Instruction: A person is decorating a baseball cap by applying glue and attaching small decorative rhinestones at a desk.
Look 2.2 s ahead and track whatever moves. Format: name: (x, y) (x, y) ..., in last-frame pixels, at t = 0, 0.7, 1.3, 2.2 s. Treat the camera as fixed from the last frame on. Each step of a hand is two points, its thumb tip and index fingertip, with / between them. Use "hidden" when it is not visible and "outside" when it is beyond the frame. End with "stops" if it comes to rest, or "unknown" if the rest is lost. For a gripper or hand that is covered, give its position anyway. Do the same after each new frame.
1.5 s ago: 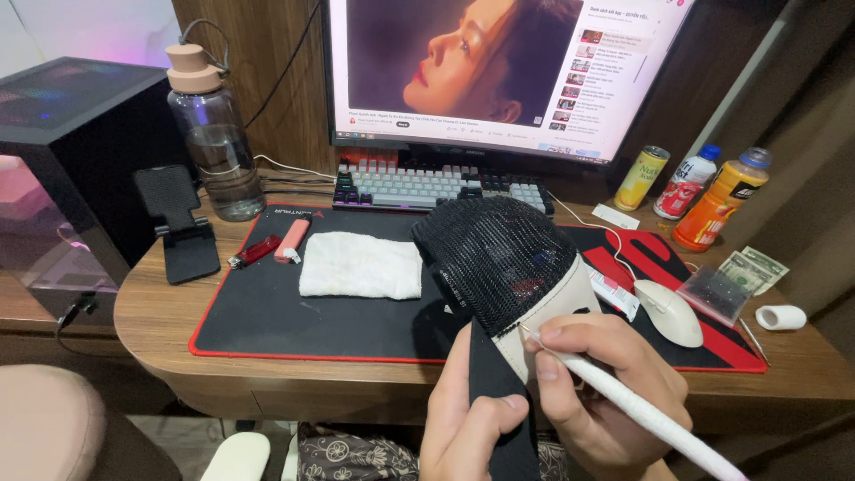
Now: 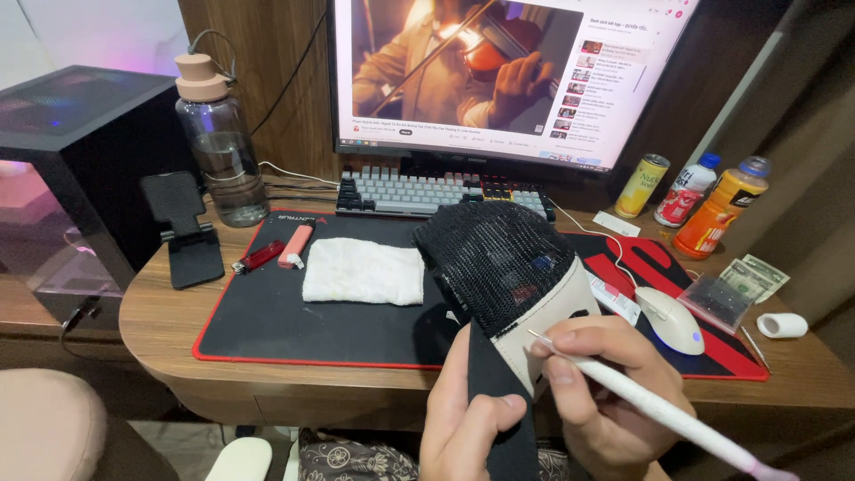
black and white baseball cap: (505, 307) (442, 281) (383, 242) (396, 254)
white rhinestone picker pen: (648, 400) (593, 277) (537, 290) (534, 290)
left hand: (518, 407)/(496, 315) (417, 296)/(423, 261) (359, 274)/(354, 265) (374, 279)/(375, 252)
right hand: (560, 353)/(560, 342) (554, 274)/(553, 273) (505, 305)/(503, 314) (508, 306)/(506, 319)

